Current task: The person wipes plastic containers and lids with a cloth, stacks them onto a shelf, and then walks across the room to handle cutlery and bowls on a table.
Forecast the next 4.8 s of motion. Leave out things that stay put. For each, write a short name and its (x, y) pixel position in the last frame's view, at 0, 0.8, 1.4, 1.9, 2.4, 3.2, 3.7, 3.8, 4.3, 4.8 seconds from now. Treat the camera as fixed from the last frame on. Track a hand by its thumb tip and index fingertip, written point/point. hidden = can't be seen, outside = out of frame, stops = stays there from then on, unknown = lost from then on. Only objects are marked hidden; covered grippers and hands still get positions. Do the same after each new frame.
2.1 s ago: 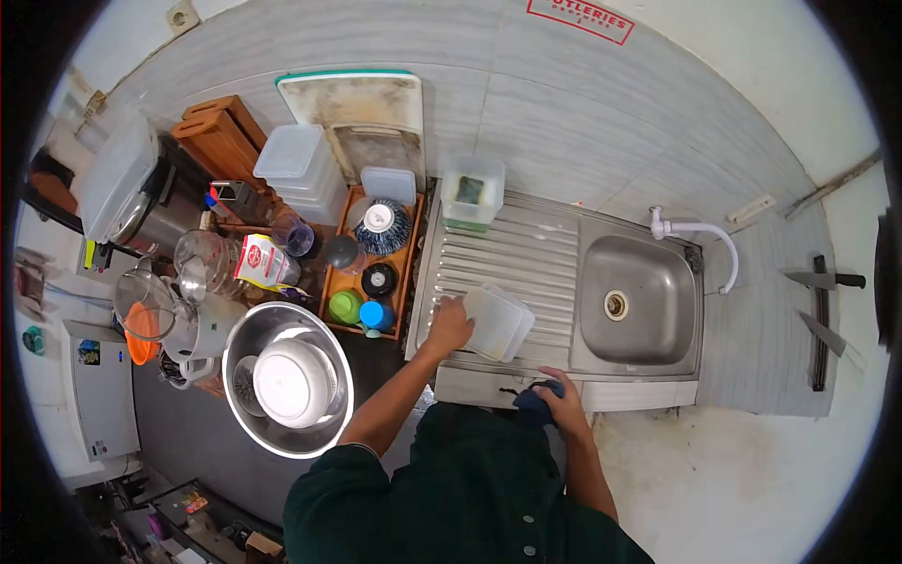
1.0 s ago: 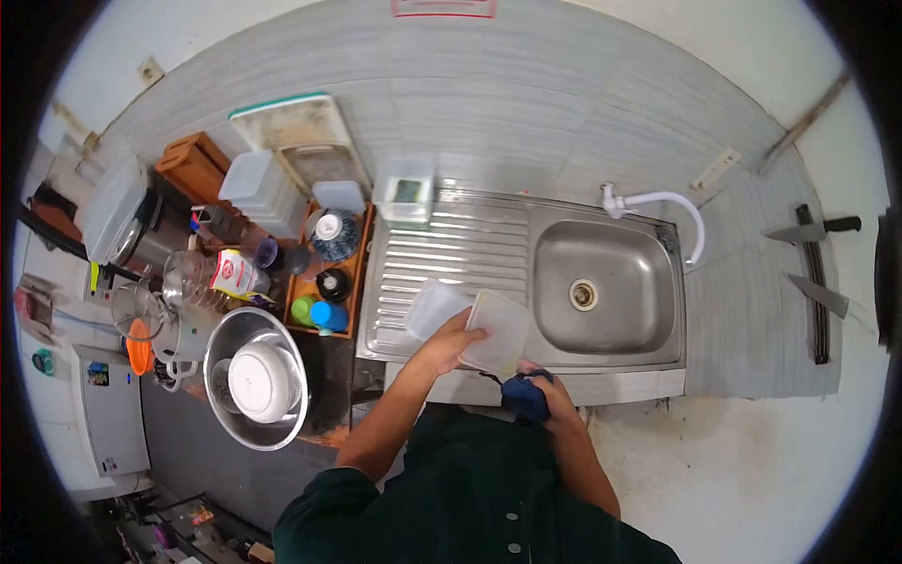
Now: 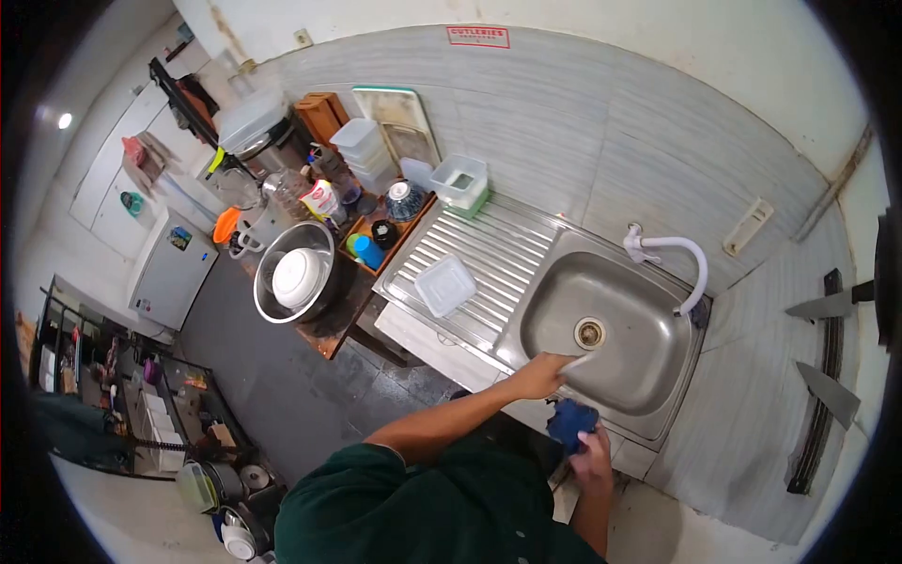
dark blue cloth: (571, 423) (475, 364) (467, 337) (439, 348) (506, 296) (488, 292) (490, 308) (494, 307) (483, 316) (463, 306)
yellowish translucent plastic lid: (575, 362) (509, 338) (467, 367) (492, 315) (465, 334) (446, 313) (419, 284) (423, 287) (427, 324) (428, 323)
left hand: (561, 381)/(584, 357) (481, 391)/(495, 353) (461, 388)/(478, 335) (455, 371)/(467, 315) (449, 368)/(461, 318) (436, 355)/(443, 297) (421, 329)/(402, 263) (420, 331)/(405, 268) (416, 366)/(439, 301) (428, 352)/(435, 304)
right hand: (587, 430)/(581, 408) (472, 368)/(478, 346) (461, 354)/(465, 330) (453, 354)/(446, 328) (493, 308)/(498, 282) (482, 301)/(486, 275) (481, 311)/(496, 289) (479, 309)/(498, 286) (477, 338)/(472, 301) (453, 313)/(453, 286)

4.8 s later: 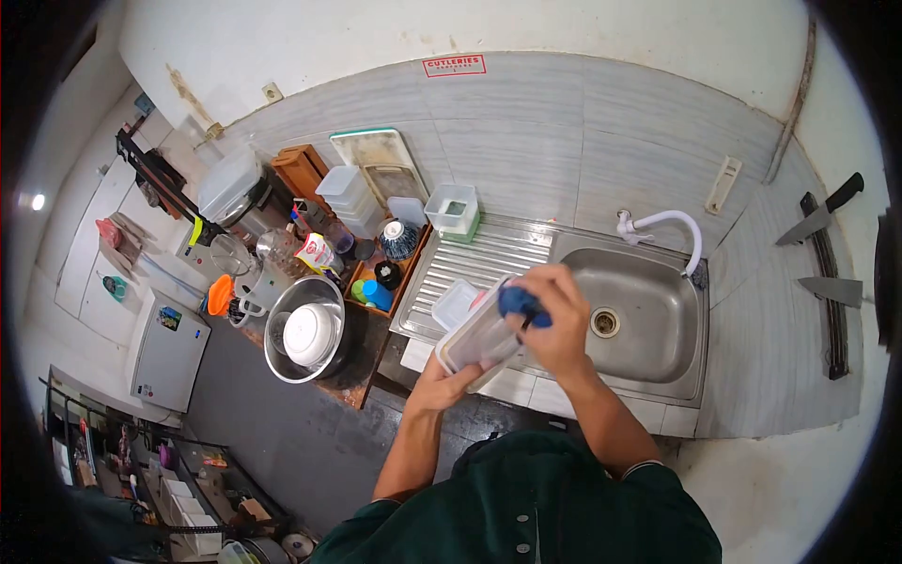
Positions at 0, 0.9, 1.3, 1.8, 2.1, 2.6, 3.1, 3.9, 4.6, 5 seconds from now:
dark blue cloth: (521, 306) (507, 315) (506, 320) (508, 349) (507, 354) (547, 360) (468, 422) (472, 448) (469, 417) (539, 375)
yellowish translucent plastic lid: (481, 336) (475, 348) (471, 354) (468, 367) (455, 353) (433, 345) (405, 356) (439, 435) (410, 434) (498, 397)
left hand: (488, 363)/(483, 317) (471, 360)/(470, 318) (425, 358)/(462, 328) (428, 373)/(462, 334) (401, 362)/(442, 313) (413, 371)/(441, 323) (375, 375)/(403, 333) (453, 460)/(400, 399) (373, 452)/(415, 381) (464, 410)/(496, 350)
right hand: (511, 317)/(511, 289) (497, 327)/(500, 301) (497, 332)/(494, 313) (500, 352)/(502, 329) (496, 358)/(503, 334) (542, 360)/(550, 342) (471, 434)/(461, 413) (469, 445)/(444, 423) (481, 402)/(508, 378) (554, 367)/(554, 352)

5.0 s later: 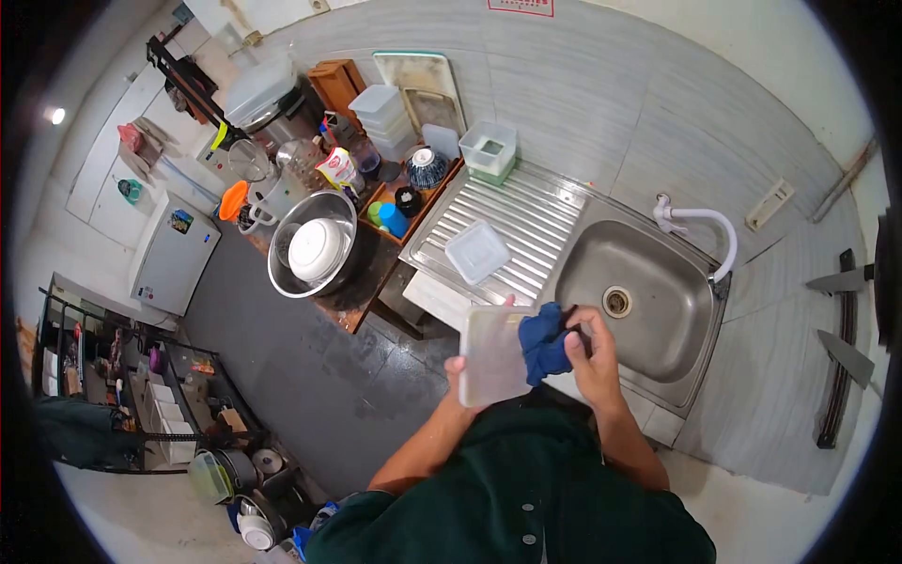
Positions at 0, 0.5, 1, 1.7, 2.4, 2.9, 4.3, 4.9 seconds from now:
dark blue cloth: (545, 341) (536, 332) (513, 336) (540, 316) (524, 356) (525, 344) (530, 340) (442, 346)
yellowish translucent plastic lid: (498, 354) (519, 333) (504, 315) (510, 345) (501, 340) (507, 362) (476, 362) (395, 303)
left hand: (459, 361)/(506, 303) (508, 338)/(524, 290) (491, 332)/(512, 265) (499, 348)/(513, 293) (502, 338)/(516, 302) (503, 368)/(506, 304) (463, 356)/(470, 344) (373, 314)/(373, 290)
right hand: (564, 337)/(567, 321) (533, 344)/(540, 317) (515, 346)/(522, 317) (533, 321)/(542, 292) (524, 365)/(523, 339) (520, 360)/(529, 339) (529, 352)/(532, 324) (442, 364)/(442, 344)

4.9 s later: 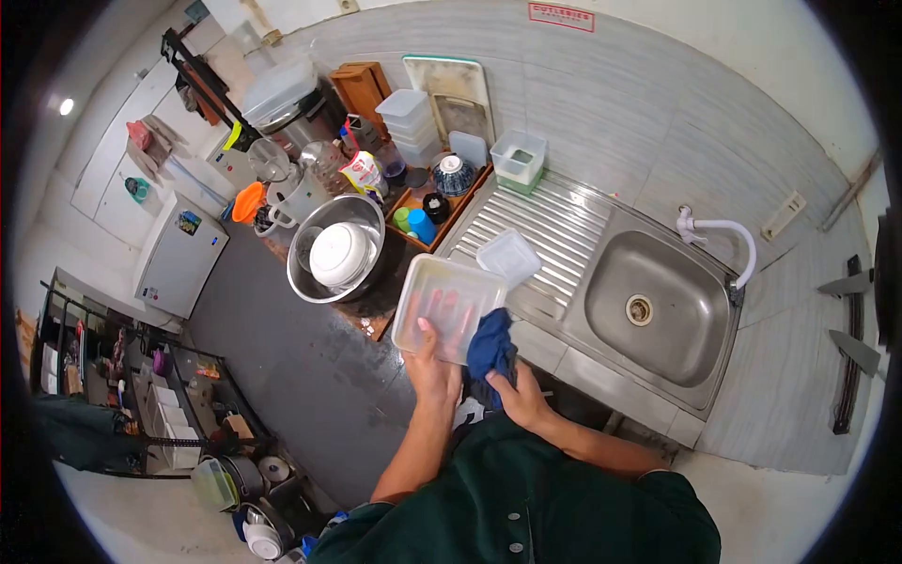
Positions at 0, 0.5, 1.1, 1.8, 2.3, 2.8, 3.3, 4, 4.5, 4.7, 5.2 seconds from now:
dark blue cloth: (490, 352) (502, 336) (495, 324) (522, 336) (558, 331) (550, 292) (497, 235) (479, 227) (485, 242) stops
yellowish translucent plastic lid: (448, 309) (455, 320) (449, 315) (466, 331) (513, 318) (510, 251) (474, 215) (385, 110) (395, 100) stops
left hand: (427, 319)/(423, 294) (415, 338)/(411, 305) (420, 320)/(430, 307) (450, 328)/(450, 318) (477, 319)/(469, 303) (486, 243)/(489, 242) (445, 215)/(463, 191) (363, 123)/(361, 116) (376, 115)/(375, 107) stops
right hand: (491, 371)/(488, 350) (489, 332)/(496, 330) (478, 333)/(485, 318) (518, 341)/(522, 349) (547, 333)/(548, 339) (545, 283)/(542, 289) (489, 250)/(499, 230) (474, 240)/(477, 218) (478, 253)/(489, 235) (474, 252)/(486, 235) (472, 257)/(488, 243)

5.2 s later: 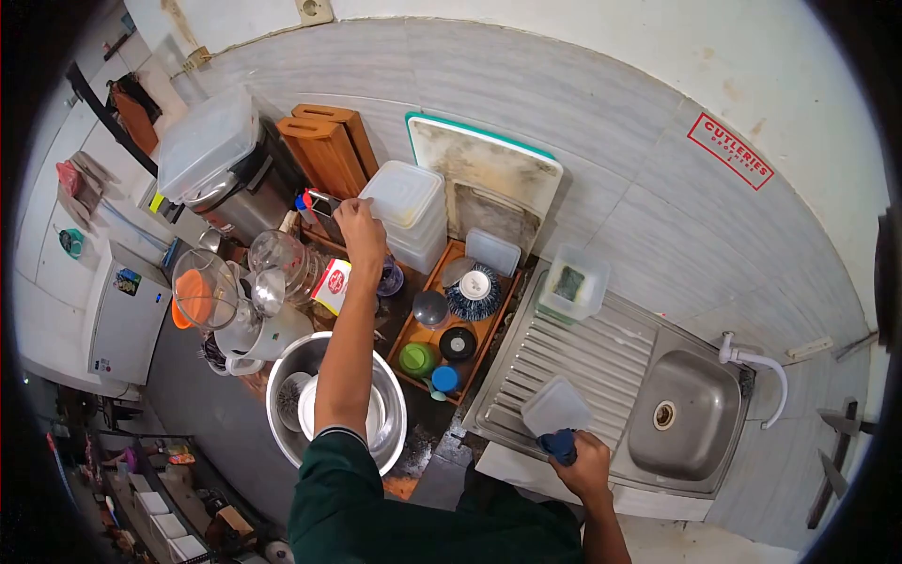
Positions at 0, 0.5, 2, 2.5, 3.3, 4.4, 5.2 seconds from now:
dark blue cloth: (558, 446) (565, 454) (676, 499) (690, 516) (691, 518) (703, 519) (707, 500)
clear whitish plastic lid: (555, 407) (555, 407) (646, 447) (664, 437) (725, 436) (688, 520) (689, 521)
left hand: (369, 221)/(370, 200) (374, 221)/(365, 193) (634, 461)/(630, 444) (663, 442)/(665, 433) (704, 451)/(730, 440) (693, 532)/(705, 477) (693, 527)/(701, 471)
right hand: (547, 461)/(563, 441) (556, 465)/(569, 446) (675, 504)/(683, 483) (689, 521)/(694, 504) (688, 525)/(697, 504) (701, 523)/(713, 510) (694, 506)/(703, 504)

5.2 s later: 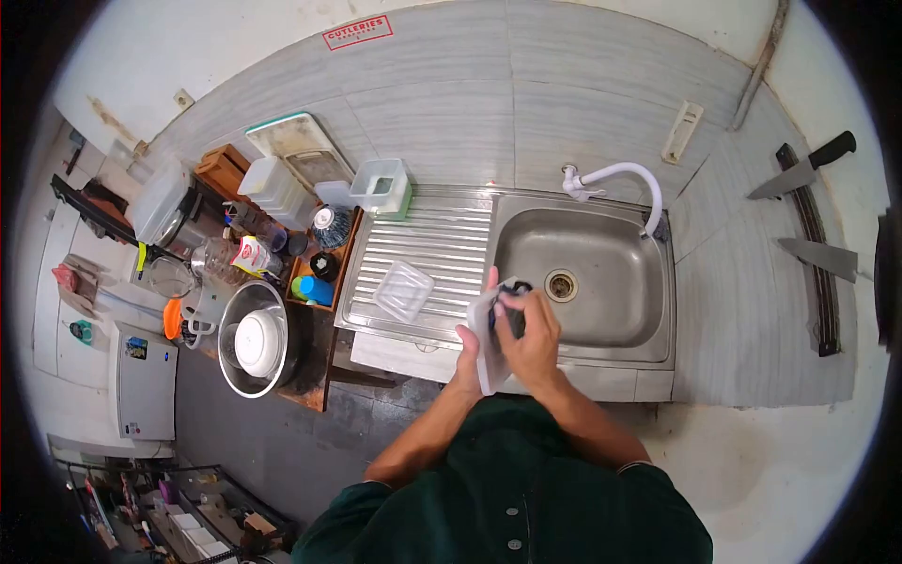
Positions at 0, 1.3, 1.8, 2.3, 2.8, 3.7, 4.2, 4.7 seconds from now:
dark blue cloth: (509, 310) (502, 322) (531, 371) (574, 363) (588, 330) (514, 344) (560, 303) (505, 388)
clear whitish plastic lid: (488, 340) (481, 353) (455, 331) (541, 343) (554, 340) (535, 334) (510, 344) (439, 337)
left hand: (447, 326)/(489, 277) (431, 324)/(476, 286) (397, 316)/(448, 271) (508, 341)/(492, 302) (553, 376)/(560, 314) (524, 378)/(524, 315) (484, 351)/(490, 300) (384, 351)/(409, 298)
right hand: (491, 320)/(497, 313) (470, 340)/(470, 328) (525, 378)/(524, 356) (568, 357)/(569, 343) (580, 322)/(600, 302) (504, 345)/(501, 326) (545, 296)/(556, 284) (506, 377)/(509, 368)

